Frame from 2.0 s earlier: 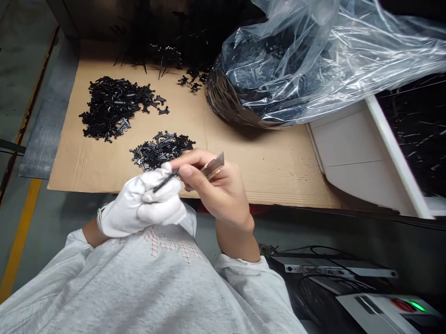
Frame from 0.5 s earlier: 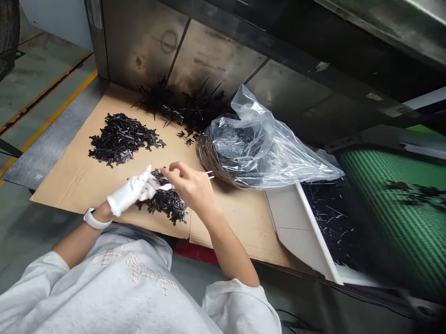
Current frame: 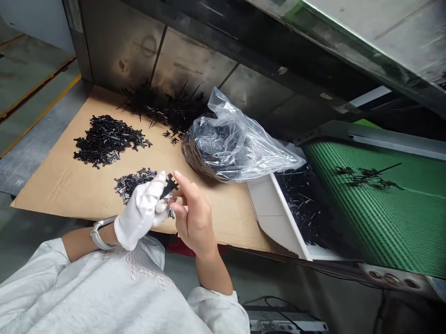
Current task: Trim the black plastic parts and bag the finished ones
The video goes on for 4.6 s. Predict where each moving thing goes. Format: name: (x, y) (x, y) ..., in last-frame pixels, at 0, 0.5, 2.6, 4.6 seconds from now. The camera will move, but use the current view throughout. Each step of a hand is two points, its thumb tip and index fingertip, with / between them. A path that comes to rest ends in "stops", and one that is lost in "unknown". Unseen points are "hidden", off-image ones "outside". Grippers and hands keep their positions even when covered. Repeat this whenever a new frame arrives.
metal utility knife: (171, 199) (183, 210) (213, 210) (191, 204)
small black plastic part: (169, 187) (181, 198) (172, 196) (159, 199)
right hand: (169, 205)/(172, 172) (178, 218)/(178, 177) (183, 197)/(169, 186) (198, 208)/(177, 180)

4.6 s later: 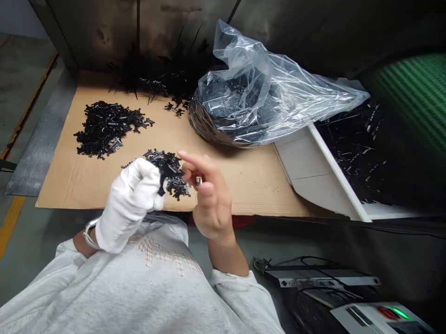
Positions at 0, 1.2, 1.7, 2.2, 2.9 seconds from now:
metal utility knife: (198, 180) (149, 135) (183, 151) (206, 165) (208, 185)
small black plastic part: hidden (141, 135) (152, 157) (152, 167) (165, 189)
left hand: (158, 167)/(149, 186) (139, 156)/(139, 159) (152, 140)/(156, 172) (148, 148)/(155, 189) (153, 170)/(156, 204)
right hand: (206, 183)/(177, 155) (147, 137)/(146, 138) (153, 153)/(162, 157) (185, 159)/(179, 159) (175, 190)/(174, 189)

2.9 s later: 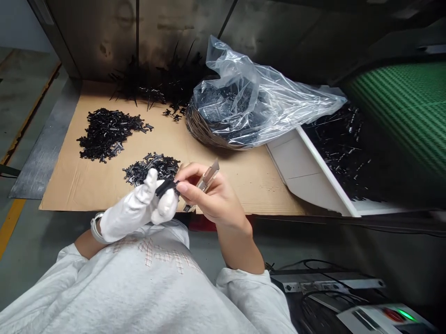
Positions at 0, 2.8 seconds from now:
metal utility knife: (205, 181) (185, 168)
small black plastic part: (166, 186) (160, 174)
left hand: (155, 169)/(158, 202) (150, 170)/(154, 191)
right hand: (175, 186)/(174, 186) (161, 166)/(169, 172)

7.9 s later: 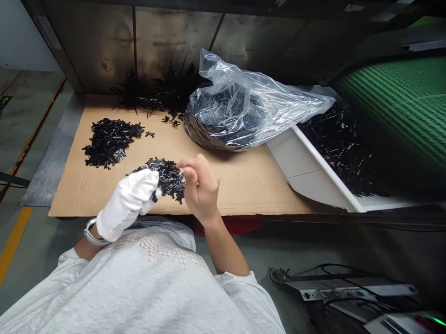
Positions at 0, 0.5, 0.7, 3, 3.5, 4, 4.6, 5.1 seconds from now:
metal utility knife: (185, 172) (152, 134) (154, 136) (176, 195) (174, 194) (191, 179) (188, 175) (176, 185)
small black plastic part: (150, 135) (149, 135) (150, 137) (167, 193) (165, 197) (160, 187) (161, 180) (160, 186)
right hand: (185, 168)/(175, 171) (152, 138)/(152, 135) (153, 139)/(155, 139) (169, 206)/(158, 180) (169, 204)/(156, 187) (167, 180)/(162, 181) (161, 178)/(173, 183) (177, 189)/(163, 185)

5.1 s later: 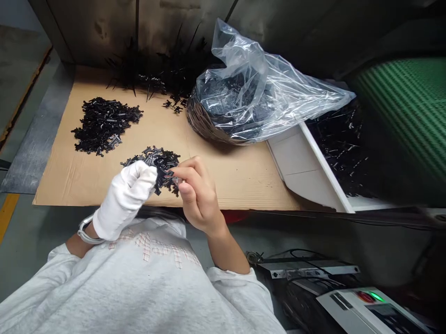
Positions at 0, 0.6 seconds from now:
metal utility knife: (178, 180) (180, 156)
right hand: (180, 184)/(164, 178) (181, 151)/(172, 160)

